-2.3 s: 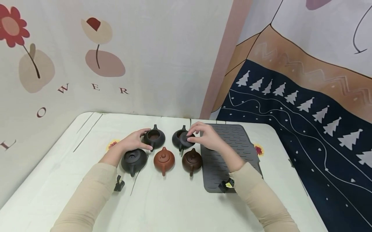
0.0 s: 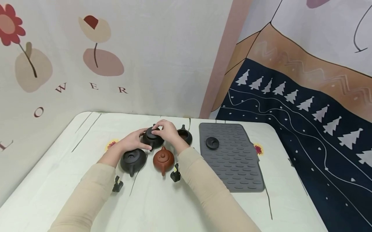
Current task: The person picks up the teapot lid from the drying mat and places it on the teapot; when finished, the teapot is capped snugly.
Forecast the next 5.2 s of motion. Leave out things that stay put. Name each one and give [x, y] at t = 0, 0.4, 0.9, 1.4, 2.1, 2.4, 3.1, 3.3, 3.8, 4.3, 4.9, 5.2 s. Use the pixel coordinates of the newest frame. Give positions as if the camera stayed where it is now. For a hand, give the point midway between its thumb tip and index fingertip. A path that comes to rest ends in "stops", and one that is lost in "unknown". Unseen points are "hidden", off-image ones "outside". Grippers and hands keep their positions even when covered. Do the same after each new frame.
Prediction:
right hand: [146, 131] [146, 133] [147, 130] [151, 129] [173, 130] [190, 133] [207, 136] [209, 137] [211, 139] stops

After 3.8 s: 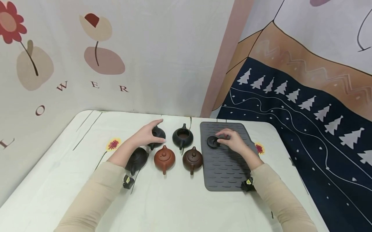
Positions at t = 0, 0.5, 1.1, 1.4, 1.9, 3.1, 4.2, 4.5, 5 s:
black round teapot lid: [213, 142] [213, 142] [213, 142] [213, 142] [213, 141] [206, 132] [186, 131] [184, 133] [183, 133]
left hand: [158, 130] [172, 134] [175, 135] stops
right hand: [212, 138] [210, 139] [209, 140] [209, 140] [209, 140] [202, 131] [182, 129] [179, 130] [178, 131]

